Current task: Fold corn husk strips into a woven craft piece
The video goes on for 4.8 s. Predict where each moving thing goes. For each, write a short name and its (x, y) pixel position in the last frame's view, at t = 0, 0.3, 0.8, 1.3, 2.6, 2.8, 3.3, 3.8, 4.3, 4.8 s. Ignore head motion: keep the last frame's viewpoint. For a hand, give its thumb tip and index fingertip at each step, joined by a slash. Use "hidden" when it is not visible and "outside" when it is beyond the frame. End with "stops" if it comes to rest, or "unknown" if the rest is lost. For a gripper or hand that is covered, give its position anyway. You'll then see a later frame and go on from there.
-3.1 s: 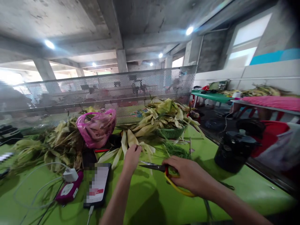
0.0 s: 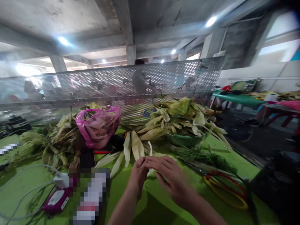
pale corn husk craft piece: (150, 164) (154, 164) (154, 162) (160, 170) (153, 173) (154, 174) (160, 179) (162, 182) (160, 178) (156, 179)
left hand: (152, 160)/(150, 164) (153, 162)/(152, 170) (152, 162)/(150, 172) (158, 168)/(161, 174) (152, 161)/(151, 165) (154, 162)/(152, 165) (163, 169)/(159, 172) (164, 171)/(160, 174) (159, 168)/(155, 169) (157, 174)/(155, 171)
right hand: (157, 172)/(146, 167) (161, 165)/(155, 163) (160, 166)/(157, 166) (163, 162)/(163, 165) (158, 167)/(159, 171) (159, 169)/(160, 171) (163, 169)/(163, 170) (163, 166)/(159, 161) (162, 170)/(162, 173) (160, 173)/(158, 171)

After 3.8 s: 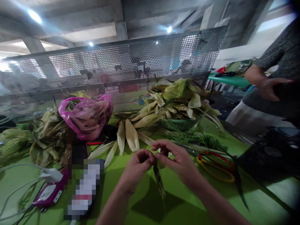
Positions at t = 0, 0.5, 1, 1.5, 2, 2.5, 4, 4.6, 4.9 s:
pale corn husk craft piece: (156, 167) (154, 163) (150, 165) (151, 161) (151, 158) (152, 162) stops
left hand: (158, 157)/(154, 159) (153, 154)/(149, 155) (151, 159)/(149, 157) (149, 155)/(153, 154) (149, 150)/(148, 151) (147, 149)/(146, 153) (154, 153)/(151, 154) (152, 156)/(147, 155) (151, 155)/(147, 153)
right hand: (156, 152)/(152, 147) (156, 156)/(156, 158) (154, 158)/(152, 157) (153, 156)/(150, 154) (161, 154)/(159, 155) (163, 155)/(165, 155) (155, 153)/(152, 152) (154, 155)/(154, 159) (155, 155)/(152, 154)

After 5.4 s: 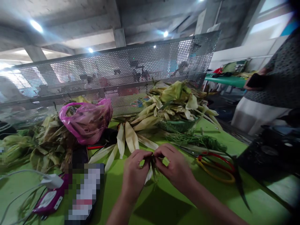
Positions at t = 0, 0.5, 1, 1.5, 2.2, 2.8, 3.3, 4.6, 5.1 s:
pale corn husk craft piece: (152, 165) (150, 163) (150, 165) (152, 165) (152, 167) (148, 170) (148, 168) (151, 168) (150, 164)
left hand: (149, 159)/(155, 156) (147, 156)/(151, 156) (148, 158)/(151, 156) (150, 155)/(149, 155) (152, 155)/(149, 158) (149, 154)/(147, 156) (149, 156)/(144, 156) (150, 160)/(154, 155) (150, 155)/(151, 155)
right hand: (158, 158)/(157, 160) (154, 155)/(150, 153) (154, 156)/(155, 160) (155, 155)/(156, 159) (156, 154)/(155, 155) (152, 160)/(150, 161) (153, 159)/(154, 161) (157, 161)/(156, 163) (151, 158)/(149, 156)

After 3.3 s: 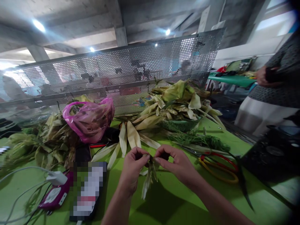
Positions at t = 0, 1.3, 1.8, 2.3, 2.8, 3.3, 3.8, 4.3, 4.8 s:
pale corn husk craft piece: (151, 167) (154, 166) (153, 163) (155, 159) (150, 159) (151, 160) (147, 146) (149, 146) (144, 152)
left hand: (151, 155)/(147, 155) (152, 159)/(157, 154) (152, 154)/(154, 154) (151, 153)/(151, 154) (144, 149)/(143, 152) (149, 149)/(154, 163) (146, 152)/(150, 151) (149, 152)/(153, 154) (147, 149)/(149, 150)
right hand: (156, 158)/(157, 160) (159, 160)/(159, 162) (154, 157)/(151, 155) (162, 153)/(161, 154) (166, 154)/(165, 156) (162, 162)/(161, 162) (159, 155)/(155, 151) (169, 153)/(161, 145) (154, 171)/(148, 177)

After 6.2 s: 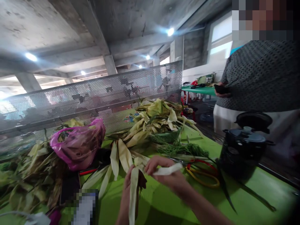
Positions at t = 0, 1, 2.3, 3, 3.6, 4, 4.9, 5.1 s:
pale corn husk craft piece: (140, 167) (150, 176) (136, 168) (134, 168) (136, 170) (137, 171) (133, 169) (135, 168)
left hand: (141, 175)/(141, 168) (151, 182)/(154, 184) (142, 167)/(141, 169) (134, 166)/(137, 166) (140, 171)/(140, 173) (139, 175)/(139, 175) (135, 171)/(134, 172) (137, 170)/(137, 167)
right hand: (149, 174)/(148, 175) (148, 166)/(142, 166) (146, 164)/(142, 162) (143, 172)/(141, 171) (143, 171)/(143, 174) (144, 171)/(144, 172) (143, 180)/(138, 180) (141, 180)/(141, 182)

